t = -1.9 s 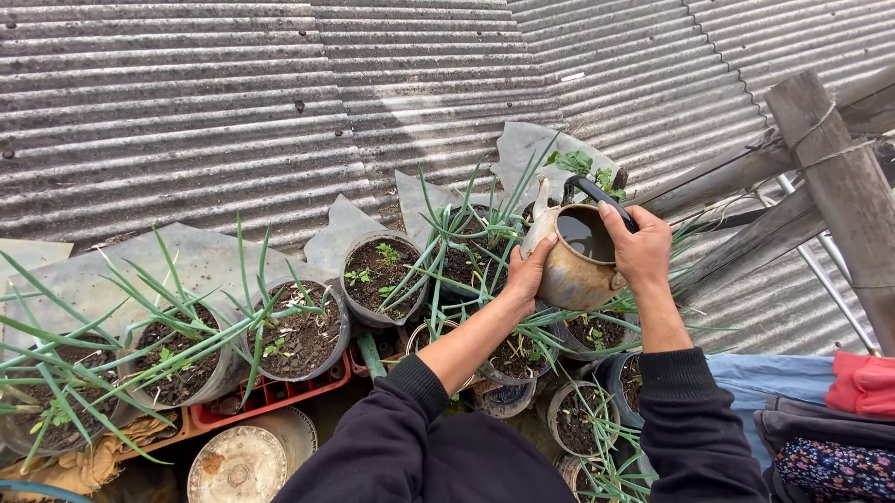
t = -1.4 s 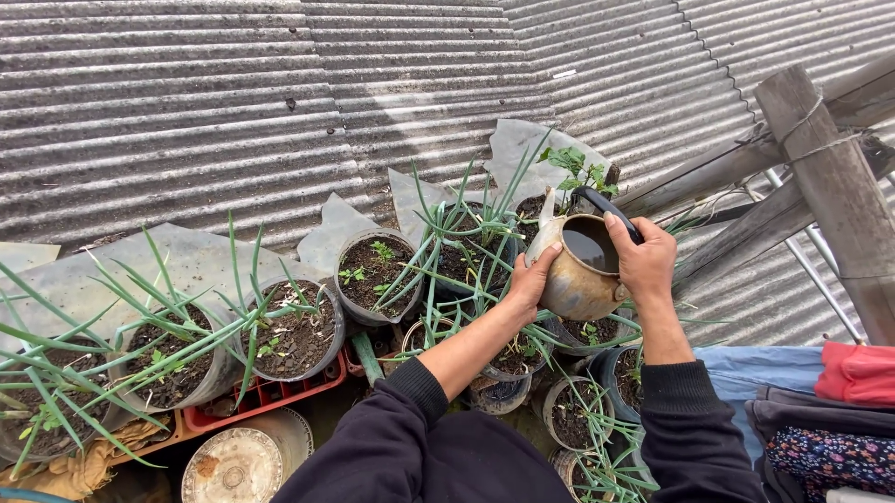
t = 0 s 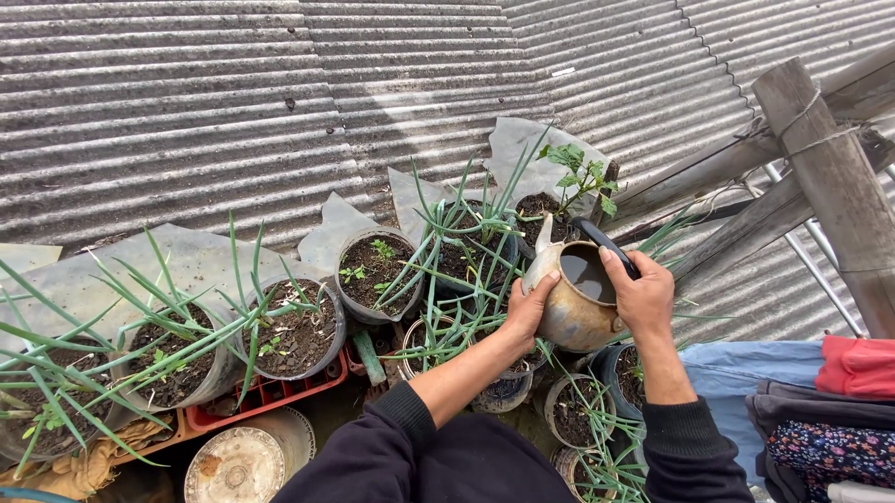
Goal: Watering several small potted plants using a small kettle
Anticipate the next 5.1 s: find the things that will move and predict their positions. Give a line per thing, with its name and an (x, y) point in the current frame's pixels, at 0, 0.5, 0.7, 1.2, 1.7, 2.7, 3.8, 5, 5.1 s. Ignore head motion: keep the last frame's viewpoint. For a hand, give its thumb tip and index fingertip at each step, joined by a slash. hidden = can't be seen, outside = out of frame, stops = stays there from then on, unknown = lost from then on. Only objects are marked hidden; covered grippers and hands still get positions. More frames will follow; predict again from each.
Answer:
worn metal kettle with black handle: (576, 295) (552, 277) (539, 272) (544, 261) (554, 260) (552, 245) (566, 246) (517, 270) (516, 269)
left hand: (562, 268)/(523, 275) (536, 255)/(498, 266) (520, 252)/(484, 265) (524, 240)/(492, 252) (539, 237)/(502, 248) (533, 225)/(499, 240) (548, 218)/(516, 234) (494, 255)/(464, 267) (492, 254)/(462, 266)
right hand: (604, 253)/(609, 267) (569, 233)/(575, 246) (555, 230)/(562, 242) (562, 214)/(568, 227) (574, 215)/(581, 228) (566, 196)/(574, 209) (580, 194)/(587, 207) (526, 230)/(534, 239) (524, 228)/(531, 237)

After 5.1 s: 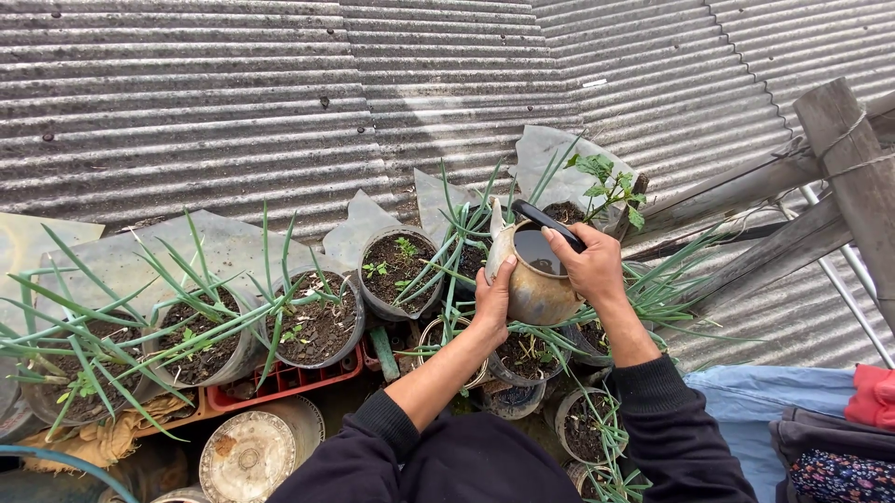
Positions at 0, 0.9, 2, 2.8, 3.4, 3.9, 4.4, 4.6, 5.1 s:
worn metal kettle with black handle: (538, 272) (542, 299) (585, 321) (578, 313) (578, 279) (578, 256) (581, 256) (569, 251) (549, 268)
left hand: (515, 256)/(484, 267) (524, 277)/(489, 286) (574, 296)/(530, 296) (563, 286)/(524, 295) (561, 253)/(526, 263) (562, 227)/(527, 238) (567, 225)/(533, 238) (556, 221)/(521, 236) (534, 244)/(498, 255)
right hand: (550, 232)/(556, 241) (555, 260)/(562, 270) (612, 283)/(615, 297) (601, 267)/(605, 283) (600, 230)/(605, 248) (601, 206)/(606, 221) (601, 206)/(607, 219) (589, 201)/(595, 215) (567, 227)/(572, 239)

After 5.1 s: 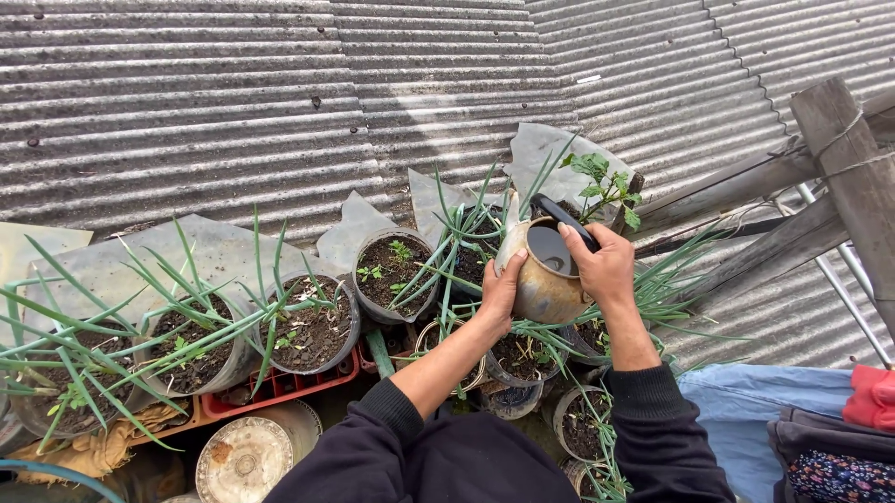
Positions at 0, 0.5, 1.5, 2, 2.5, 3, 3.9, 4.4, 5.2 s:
worn metal kettle with black handle: (547, 270) (538, 284) (580, 291) (594, 327) (601, 323) (594, 311) (586, 275) (593, 306) (558, 319)
left hand: (531, 247)/(495, 257) (515, 265)/(482, 276) (569, 270)/(528, 265) (594, 319)/(535, 297) (602, 312)/(542, 293) (564, 299)/(537, 284) (555, 257)/(532, 252) (562, 289)/(539, 281) (523, 315)/(500, 300)
right hand: (564, 228)/(569, 240) (546, 243)/(553, 254) (621, 253)/(622, 270) (632, 306)/(635, 321) (667, 303)/(655, 334) (660, 274)/(648, 309) (637, 220)/(629, 252) (643, 256)/(637, 286) (596, 277)/(598, 309)

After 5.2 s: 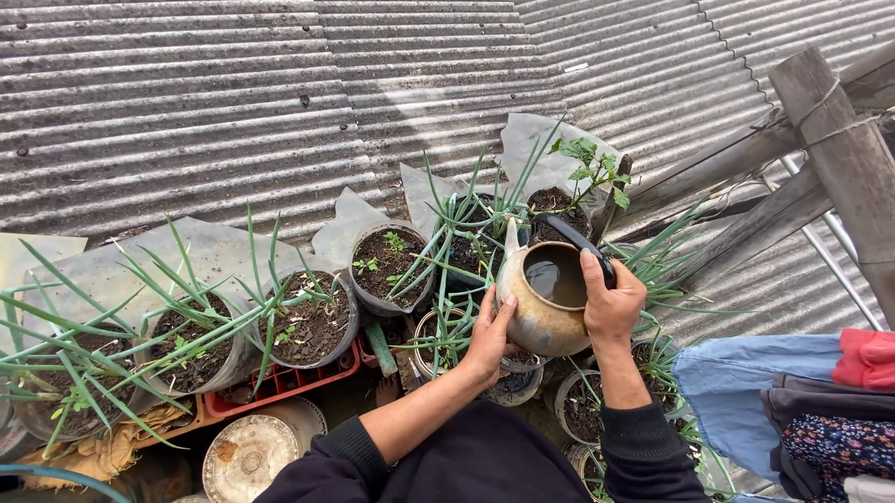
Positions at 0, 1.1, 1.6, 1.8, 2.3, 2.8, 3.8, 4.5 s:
worn metal kettle with black handle: (550, 298) (566, 317) (581, 301) (571, 285) (558, 262) (583, 252) (570, 236) (541, 245)
left hand: (514, 294)/(492, 283) (539, 313)/(506, 297) (561, 291)/(526, 278) (554, 275)/(518, 264) (539, 255)/(506, 245) (568, 240)/(534, 233) (557, 221)/(521, 217) (533, 236)/(492, 231)
right hand: (585, 255)/(588, 287) (601, 274)/(604, 307) (613, 254)/(613, 287) (606, 236)/(606, 265) (590, 212)/(593, 246) (615, 196)/(616, 230) (604, 179)/(605, 210) (568, 192)/(575, 222)

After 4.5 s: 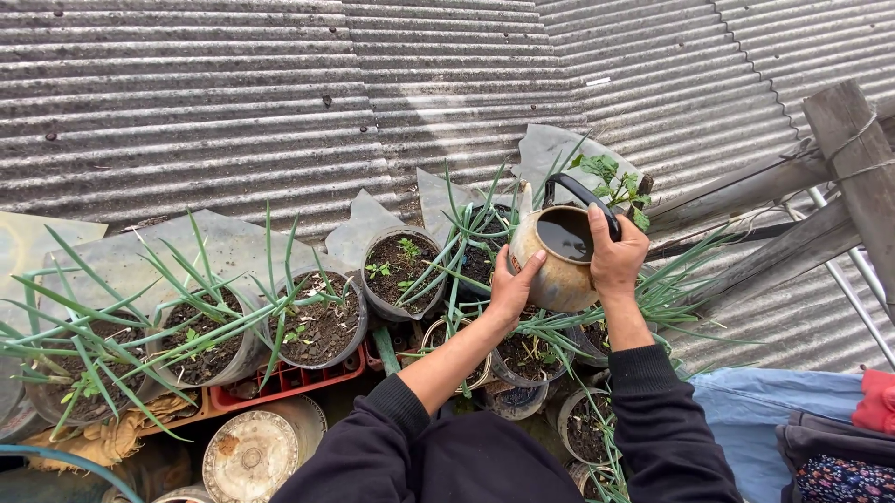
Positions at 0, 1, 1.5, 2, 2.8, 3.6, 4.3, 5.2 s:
worn metal kettle with black handle: (558, 258) (534, 274) (533, 276) (541, 299) (589, 332) (598, 320) (607, 365) (475, 355)
left hand: (552, 250)/(509, 242) (524, 271)/(484, 262) (523, 273)/(481, 264) (533, 297)/(491, 282) (582, 327)/(536, 305) (586, 315)/(542, 291) (595, 369)/(540, 335) (455, 357)/(419, 338)
right hand: (589, 208)/(594, 237) (560, 226)/(568, 257) (554, 227)/(564, 259) (564, 258)/(572, 290) (627, 297)/(630, 333) (649, 292)/(644, 327) (661, 334)/(658, 375) (498, 298)/(510, 332)

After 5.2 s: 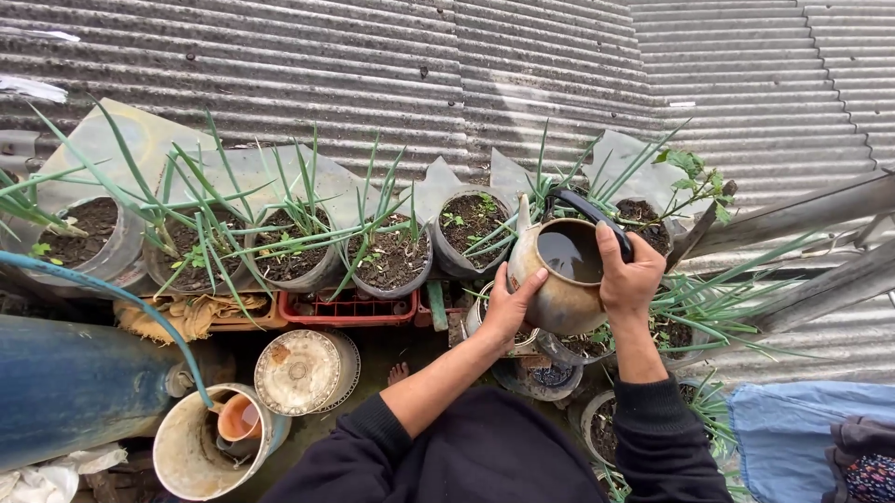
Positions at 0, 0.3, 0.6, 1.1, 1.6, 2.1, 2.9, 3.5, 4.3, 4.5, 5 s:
worn metal kettle with black handle: (564, 275) (549, 268) (556, 266) (568, 268) (565, 282) (575, 292) (580, 303) (585, 280) (584, 264) (587, 259) (583, 254)
left hand: (551, 266)/(506, 261) (532, 258)/(493, 258) (541, 255)/(502, 255) (557, 257)/(516, 255) (547, 276)/(507, 272) (562, 283)/(517, 276) (565, 297)/(519, 287) (572, 270)/(528, 264) (573, 258)/(527, 253) (577, 251)/(530, 246) (573, 242)/(530, 241)
right hand: (599, 224)/(603, 258) (574, 217)/(582, 250) (584, 211)/(590, 246) (595, 212)/(599, 250) (595, 235)/(601, 270) (606, 245)/(612, 282) (606, 257)/(613, 296) (621, 235)/(624, 269) (618, 221)/(623, 253) (623, 213)/(627, 246) (620, 205)/(625, 236)

